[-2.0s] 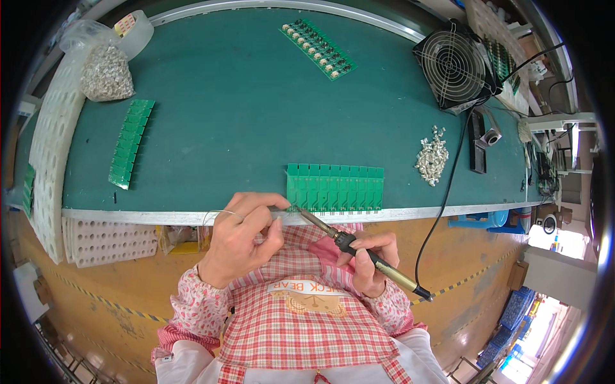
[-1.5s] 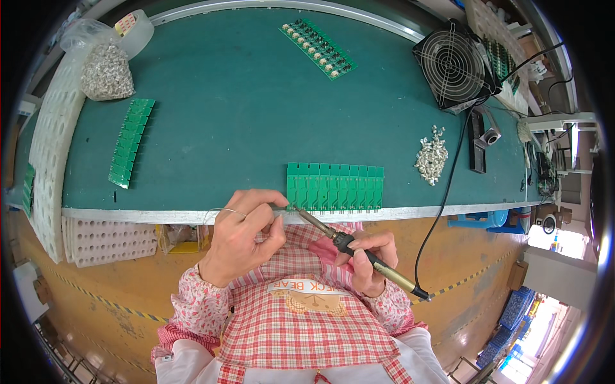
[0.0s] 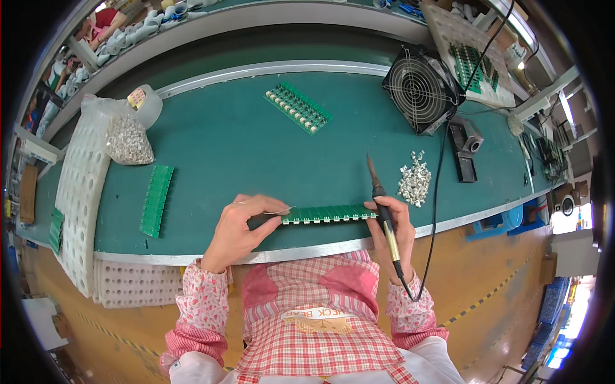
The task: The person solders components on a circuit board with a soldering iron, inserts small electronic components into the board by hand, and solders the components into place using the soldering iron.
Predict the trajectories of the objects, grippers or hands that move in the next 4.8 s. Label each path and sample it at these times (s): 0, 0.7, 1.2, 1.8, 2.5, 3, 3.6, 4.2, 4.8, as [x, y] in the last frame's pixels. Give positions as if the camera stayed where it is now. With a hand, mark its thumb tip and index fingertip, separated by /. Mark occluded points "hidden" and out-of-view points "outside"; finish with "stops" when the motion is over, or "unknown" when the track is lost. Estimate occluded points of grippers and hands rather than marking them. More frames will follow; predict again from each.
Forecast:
soldering iron: [385, 217] [384, 212] [393, 211] [390, 211] [397, 225] [478, 232] [480, 159] stops
green circuit board panel: [329, 214] [323, 210] [292, 107] [191, 127] [190, 130] stops
green circuit board panel with components: [298, 108] [298, 108] [298, 108] [298, 108] [278, 116] [281, 129] [308, 186] [341, 180] [320, 193]
thin solder wire: [246, 203] [245, 201] [217, 135] [166, 165] hidden hidden [271, 145] [266, 58] [254, 109]
left hand: [275, 222]/[283, 213] [274, 215]/[277, 208] [248, 129]/[249, 120] [198, 152]/[194, 149] [277, 108]/[251, 100] [276, 110]/[268, 99] [316, 183]/[314, 156] [289, 96]/[275, 95] [316, 194]/[311, 190]
right hand: [370, 217]/[380, 199] [365, 213]/[379, 195] [372, 213]/[388, 197] [373, 211]/[385, 198] [365, 213]/[375, 201] [470, 222]/[470, 212] [478, 158]/[471, 153] [363, 177]/[362, 166] [328, 196]/[326, 179]

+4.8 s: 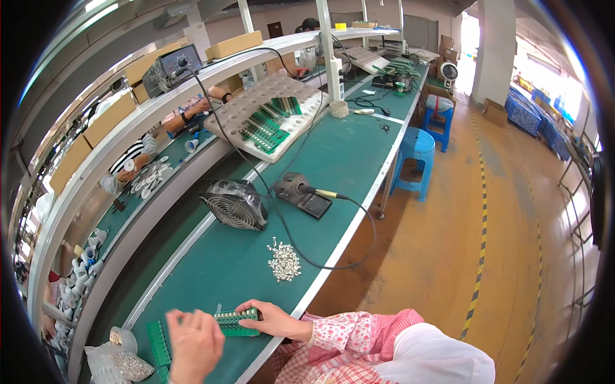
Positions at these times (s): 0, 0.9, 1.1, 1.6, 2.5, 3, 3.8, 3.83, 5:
green circuit board panel with components: [236, 323] [239, 327] [239, 322] [216, 314] [216, 317] [219, 323] stops
thin solder wire: [166, 310] [193, 334] [192, 324] [192, 293] [200, 292] [205, 293] stops
left hand: [217, 330]/[212, 331] [219, 324]/[212, 328] [225, 319]/[213, 314] [206, 304]/[206, 301] [216, 305]/[212, 299] [224, 307]/[215, 302] [225, 304]/[219, 304] [225, 304]/[219, 304] [220, 308]/[219, 303]
right hand: [241, 321]/[237, 311] [262, 332]/[262, 311] [258, 329]/[255, 307] [280, 266]/[275, 258] [257, 271]/[254, 266] [218, 294]/[220, 295] [221, 295]/[223, 297] [221, 295]/[223, 298] [276, 280]/[270, 273]

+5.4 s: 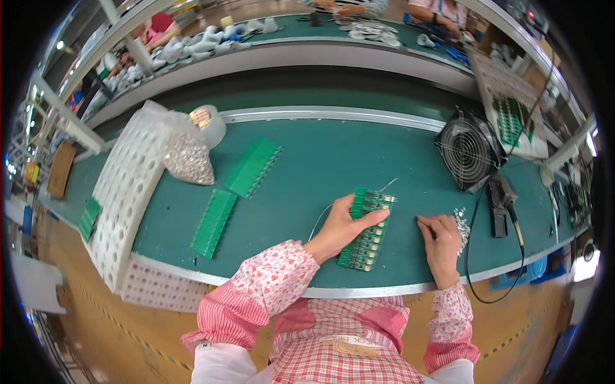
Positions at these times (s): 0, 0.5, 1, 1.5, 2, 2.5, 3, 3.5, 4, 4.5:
thin solder wire: [329, 206] [374, 191] [376, 192] [367, 183] [377, 190] [375, 189] [376, 191] [375, 179] [327, 207] [325, 208]
left hand: [385, 214]/[381, 207] [377, 216]/[373, 209] [380, 217]/[372, 209] [374, 215]/[369, 203] [376, 219]/[372, 209] [376, 218]/[373, 208] [376, 222]/[373, 209] [376, 220]/[371, 201] [378, 220]/[376, 210] [378, 223]/[376, 212]
right hand: [424, 225]/[424, 221] [391, 210]/[385, 210] [386, 212]/[383, 212] [438, 210]/[446, 204] [426, 220]/[429, 218] [390, 214]/[386, 216] [386, 215]/[383, 218] [406, 219]/[415, 212] [405, 226]/[405, 225] [393, 221]/[388, 222]

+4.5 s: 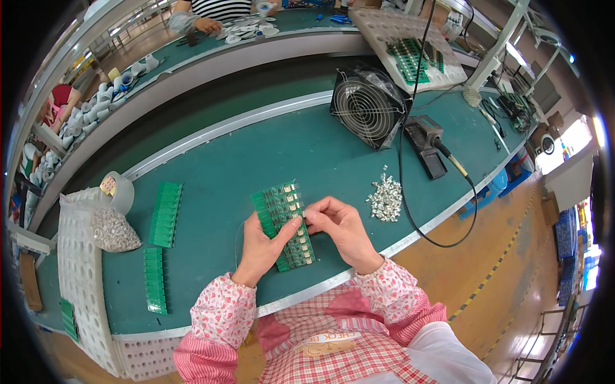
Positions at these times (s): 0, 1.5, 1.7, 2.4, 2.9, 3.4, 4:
left hand: [297, 221]/[292, 210] [292, 222]/[281, 201] [300, 225]/[289, 202] [303, 225]/[288, 202] [303, 225]/[292, 204] [306, 231]/[292, 205] [303, 238]/[298, 214]
right hand: [311, 213]/[308, 215] [372, 202]/[375, 198] [368, 200]/[371, 198] [323, 214]/[323, 210] [308, 210]/[306, 213] [305, 216]/[311, 216] [350, 201]/[359, 187]

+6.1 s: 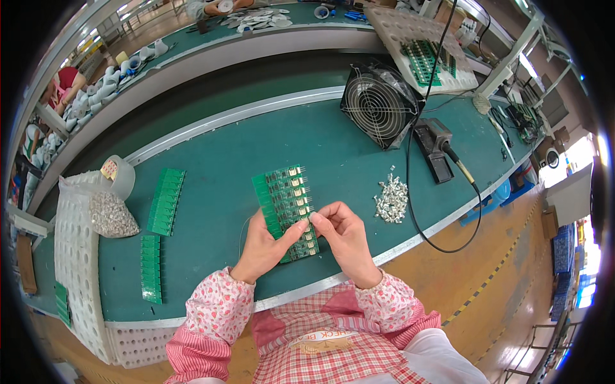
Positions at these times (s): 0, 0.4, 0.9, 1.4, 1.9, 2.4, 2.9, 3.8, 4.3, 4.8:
green circuit board panel with components: hidden [287, 214] [287, 215] [292, 216] [294, 228] [300, 232] [304, 236] [304, 233] [309, 224] [316, 224]
small metal component: hidden hidden hidden hidden hidden hidden hidden [373, 195] [362, 210] [362, 211]
right hand: [315, 217]/[316, 219] [316, 216]/[319, 219] [316, 219]/[319, 220] [321, 222]/[326, 221] [372, 200]/[379, 189] [378, 200]/[383, 195] [382, 199]/[385, 196] [380, 205]/[381, 193] [368, 215]/[371, 212] [366, 216]/[371, 210]

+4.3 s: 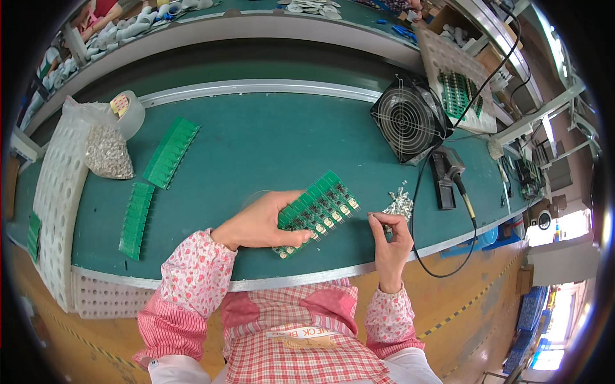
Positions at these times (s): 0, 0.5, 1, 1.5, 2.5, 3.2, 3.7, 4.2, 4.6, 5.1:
soldering iron: [462, 190] [462, 190] [462, 190] [464, 190] [395, 251] [368, 242] [367, 244] [364, 249] stops
green circuit board panel with components: [314, 214] [322, 216] [284, 218] [310, 213] [305, 207] stops
thin solder wire: [258, 193] [262, 193] [267, 156] [266, 155] [237, 236] [239, 238] stops
small metal component: [370, 214] [369, 214] [354, 221] stops
left hand: [311, 241]/[322, 212] [313, 240]/[319, 224] [275, 231]/[285, 214] [314, 200]/[321, 186] [284, 244]/[272, 253] [289, 244]/[278, 252] [291, 243]/[282, 250] stops
right hand: [372, 220]/[377, 218] [370, 221]/[377, 217] [453, 209]/[449, 199] [463, 189]/[453, 181] [389, 249]/[393, 241] [360, 237]/[362, 234] [360, 241]/[361, 237] [353, 244]/[358, 239] stops

